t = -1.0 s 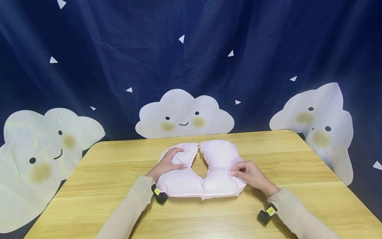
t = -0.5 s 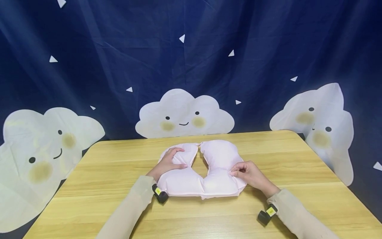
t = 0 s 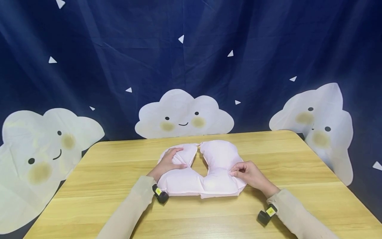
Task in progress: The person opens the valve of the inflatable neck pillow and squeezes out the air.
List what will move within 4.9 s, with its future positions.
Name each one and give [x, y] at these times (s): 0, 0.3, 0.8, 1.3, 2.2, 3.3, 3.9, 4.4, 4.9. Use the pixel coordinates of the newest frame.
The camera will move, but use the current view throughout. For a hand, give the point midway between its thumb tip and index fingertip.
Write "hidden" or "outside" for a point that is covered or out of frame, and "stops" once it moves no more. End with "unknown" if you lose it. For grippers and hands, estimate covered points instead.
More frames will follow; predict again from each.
left hand: [184, 158] [184, 158] [184, 158] [184, 158] [182, 158] [181, 150] [187, 152] [187, 156] [187, 158]

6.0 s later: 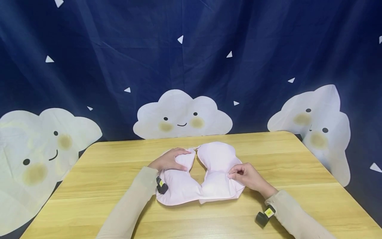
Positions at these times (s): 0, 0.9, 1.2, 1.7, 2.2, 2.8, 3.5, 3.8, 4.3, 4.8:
left hand: [187, 161] [188, 162] [188, 162] [188, 161] [187, 160] [181, 157] [181, 174] [180, 179] [184, 184] [188, 185]

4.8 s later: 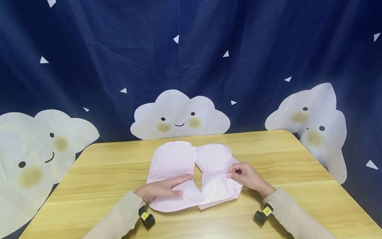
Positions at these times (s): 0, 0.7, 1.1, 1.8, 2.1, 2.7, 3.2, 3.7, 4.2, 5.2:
left hand: [186, 185] [190, 189] [193, 190] [194, 192] unknown

